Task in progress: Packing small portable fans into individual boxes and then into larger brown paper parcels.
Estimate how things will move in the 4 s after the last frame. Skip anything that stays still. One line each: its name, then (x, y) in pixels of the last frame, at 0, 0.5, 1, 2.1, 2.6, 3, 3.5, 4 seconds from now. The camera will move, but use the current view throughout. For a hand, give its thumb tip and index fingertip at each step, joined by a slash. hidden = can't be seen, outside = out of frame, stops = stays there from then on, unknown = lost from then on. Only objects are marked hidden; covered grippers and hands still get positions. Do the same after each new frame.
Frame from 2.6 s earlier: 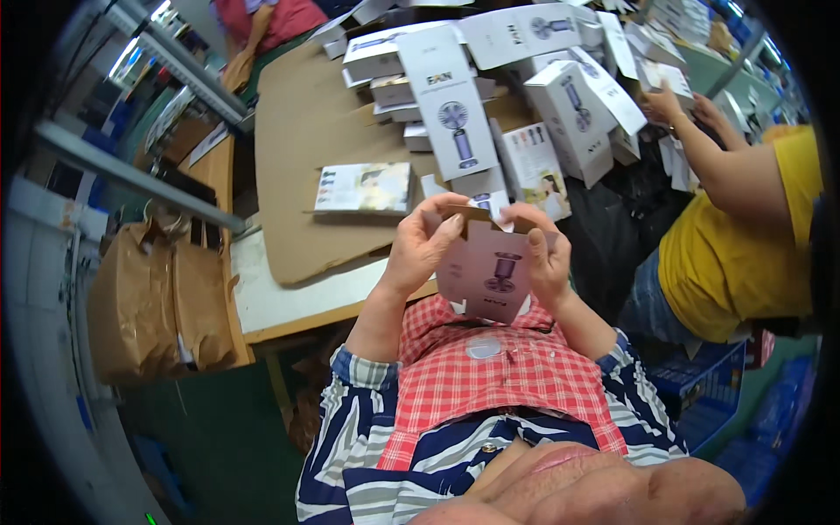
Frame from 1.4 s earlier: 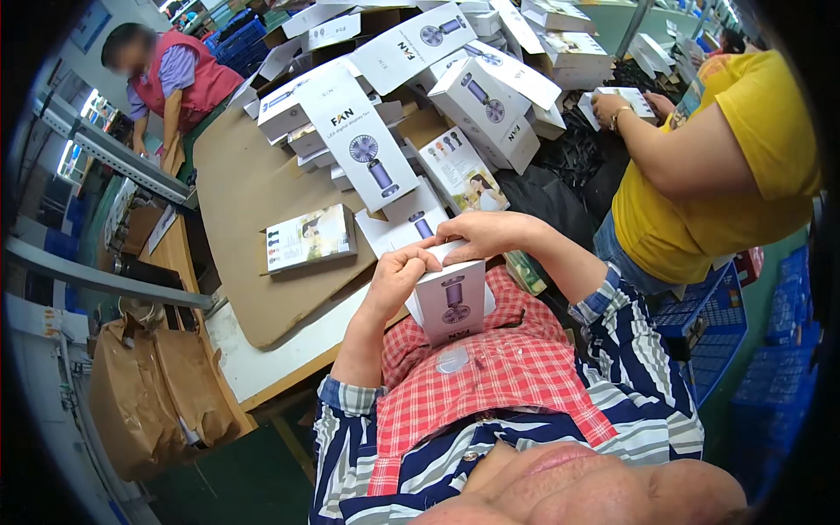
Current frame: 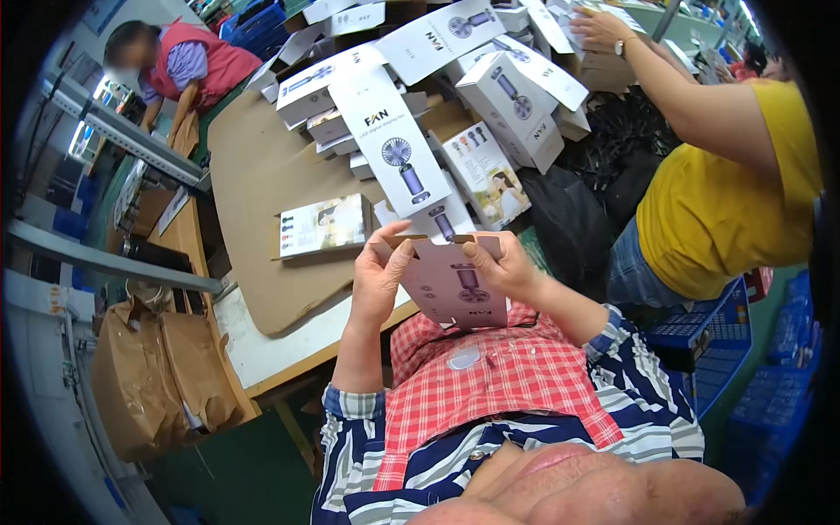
white fan box: (436, 219) (436, 219) (436, 219) (453, 253) (446, 269) (449, 271) (449, 281) (459, 285)
white fan box: (390, 142) (390, 142) (390, 142) (390, 142) (397, 166) (375, 184) (294, 308) hidden
left hand: (402, 241)/(399, 220) (429, 260)/(420, 214) (430, 258)/(442, 247) (377, 238)/(370, 222) (392, 235)/(373, 214) (384, 240)/(375, 223) (413, 246)/(413, 214) (421, 249)/(427, 205)
right hand: (468, 244)/(456, 242) (468, 224)/(451, 215) (471, 247)/(451, 245) (471, 225)/(482, 217) (453, 239)/(465, 200) (460, 237)/(464, 204) (454, 232)/(441, 213) (465, 237)/(448, 227)

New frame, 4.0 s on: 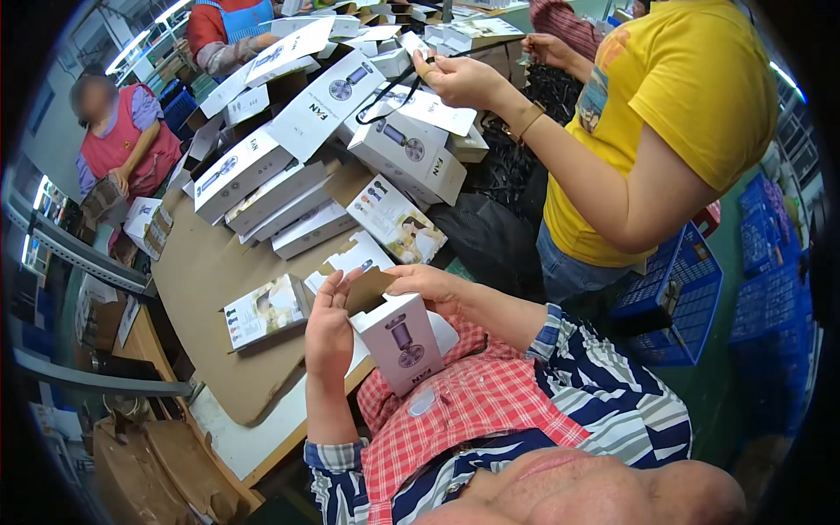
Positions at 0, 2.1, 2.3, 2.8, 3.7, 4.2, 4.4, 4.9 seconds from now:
white fan box: (352, 262) (379, 307) (380, 310) (396, 331) (408, 338) (394, 335) (272, 162) (282, 57)
white fan box: hidden hidden hidden (346, 276) (346, 276) (346, 276) (346, 276) (380, 306)
left hand: (348, 316)/(343, 274) (331, 291)/(296, 279) (328, 298)/(299, 284) (356, 313)/(350, 273) (371, 306)/(381, 302) (339, 318)/(333, 306) (255, 330)/(248, 314) (332, 294)/(310, 284)
right hand: (389, 292)/(372, 286) (364, 276)/(364, 243) (378, 276)/(376, 245) (378, 271)/(367, 255) (402, 294)/(388, 286) (391, 312)/(361, 276) (365, 169)/(352, 151) (364, 278)/(371, 242)

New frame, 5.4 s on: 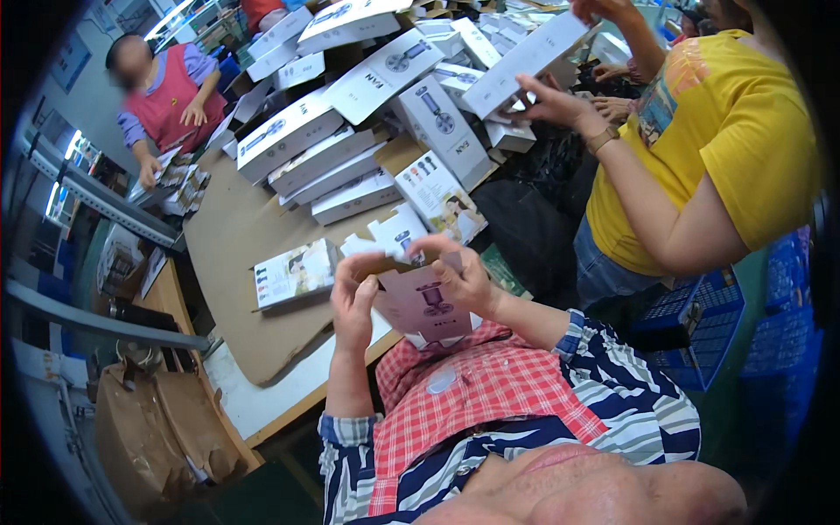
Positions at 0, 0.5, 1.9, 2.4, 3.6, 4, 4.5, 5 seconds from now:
white fan box: (391, 236) (391, 236) (391, 236) (413, 277) (441, 300) (444, 310) (442, 322) (432, 325)
left hand: (378, 279)/(379, 256) (402, 292)/(398, 251) (333, 270)/(327, 255) (364, 266)/(355, 251) (407, 288)/(397, 247) (416, 285)/(418, 260) (420, 314)/(434, 305) (429, 320)/(421, 305)
right hand: (427, 271)/(418, 243) (441, 257)/(422, 254) (428, 212)/(425, 195) (412, 246)/(417, 227) (446, 229)/(424, 232) (444, 269)/(424, 254) (448, 290)/(434, 274) (435, 290)/(422, 271)

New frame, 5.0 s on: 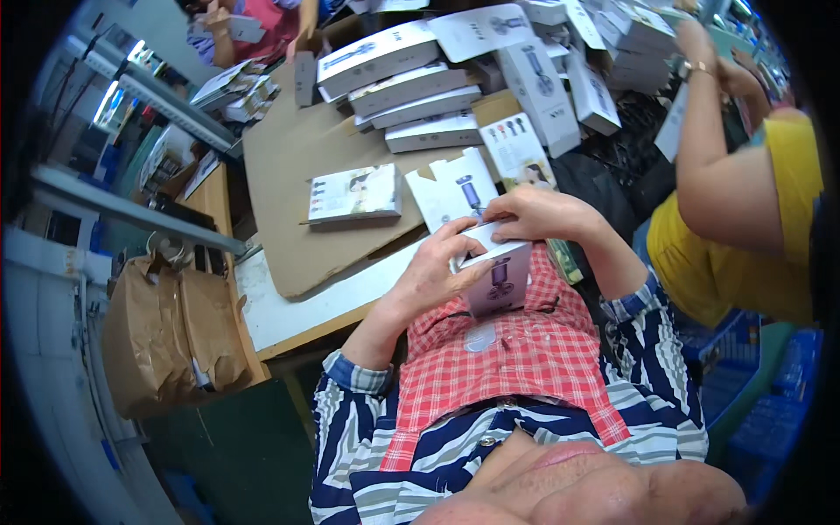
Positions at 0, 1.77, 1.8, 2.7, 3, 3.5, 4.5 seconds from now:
white fan box: (453, 194) (496, 243) (495, 240) (501, 259) (508, 259) (516, 261) (484, 3)
white fan box: hidden (508, 163) (508, 163) (508, 163) (508, 163) (508, 163) (494, 226)
left hand: (488, 268)/(482, 251) (441, 208)/(453, 181) (435, 206)/(444, 177) (451, 224)/(458, 178) (457, 213)/(470, 194) (467, 229)/(477, 228) (410, 220)/(406, 202)
right hand: (500, 240)/(490, 218) (499, 198)/(490, 171) (497, 197)/(483, 176) (495, 203)/(476, 196) (503, 208)/(484, 191) (495, 230)/(486, 213) (489, 200)/(491, 184)

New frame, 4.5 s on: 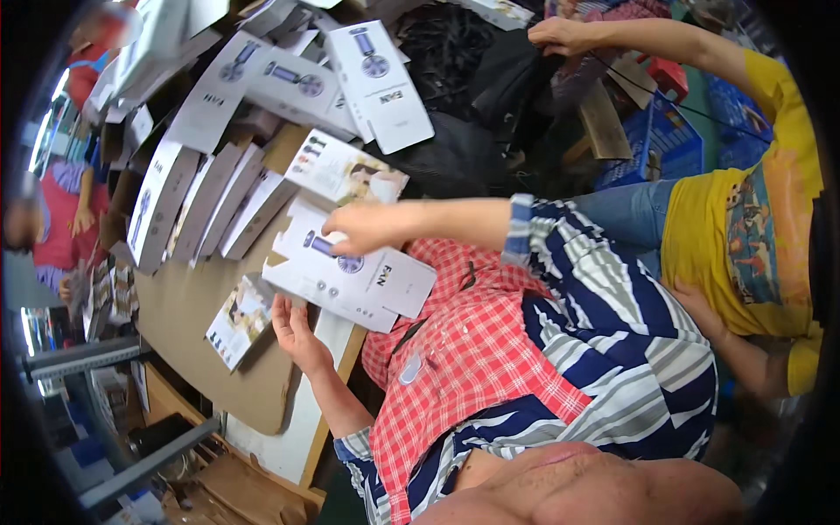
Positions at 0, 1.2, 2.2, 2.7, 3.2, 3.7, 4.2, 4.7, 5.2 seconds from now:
white fan box: (348, 269) (359, 312) (365, 304) (371, 300) (161, 84) outside stops
white fan box: hidden (393, 231) (393, 231) (393, 231) (393, 231) (348, 266) (350, 298) (368, 298) (377, 297)
left hand: (292, 311)/(278, 296) (299, 322)/(268, 299) (291, 287)/(292, 268) (323, 293)/(319, 281) (231, 319)/(216, 304) (284, 280)/(274, 265) (262, 311)/(255, 293) (300, 303)/(272, 273) (313, 295)/(305, 264)
right hand: (333, 240)/(326, 222) (308, 293)/(290, 239) (320, 258)/(307, 263) (337, 270)/(323, 251) (268, 117)/(267, 112) (309, 243)/(307, 214) (304, 289)/(287, 262) (309, 257)/(292, 244) (334, 259)/(313, 257)

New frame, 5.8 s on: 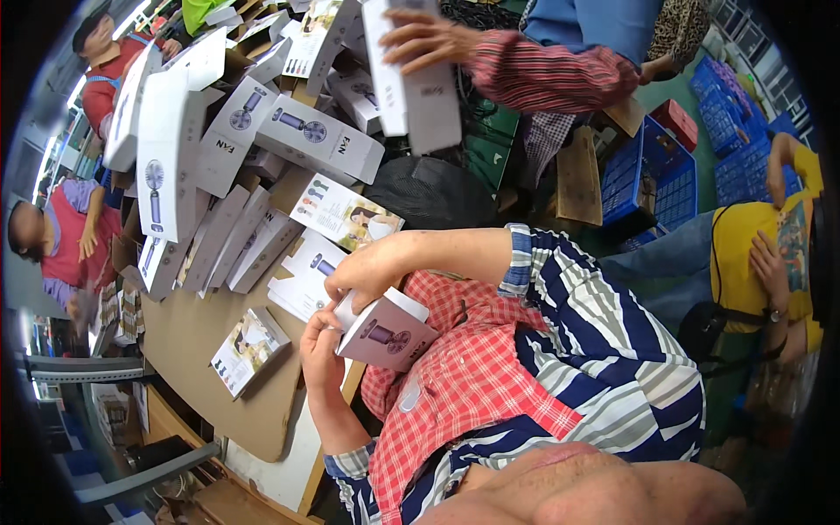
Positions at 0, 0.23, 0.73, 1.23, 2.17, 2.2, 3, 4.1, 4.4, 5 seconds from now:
white fan box: (315, 273) (315, 273) (315, 273) (344, 300) (356, 302) (355, 299) (336, 314) (377, 332) (374, 336) (278, 256)
left hand: (334, 333)/(335, 325) (325, 342)/(329, 326) (287, 361)/(275, 345) (306, 310)/(287, 304) (307, 303)/(298, 295) (308, 302)/(301, 293) (297, 323)/(271, 314) (318, 333)/(306, 298) (327, 331)/(335, 328) (255, 373)/(247, 358)
right hand: (360, 312)/(339, 296) (363, 332)/(325, 310) (333, 270)/(344, 272) (313, 259)/(306, 232) (347, 287)/(335, 259) (345, 283)/(334, 253) (323, 290)/(313, 241) (345, 291)/(329, 286) (351, 308)/(338, 305) (308, 209)/(281, 176)

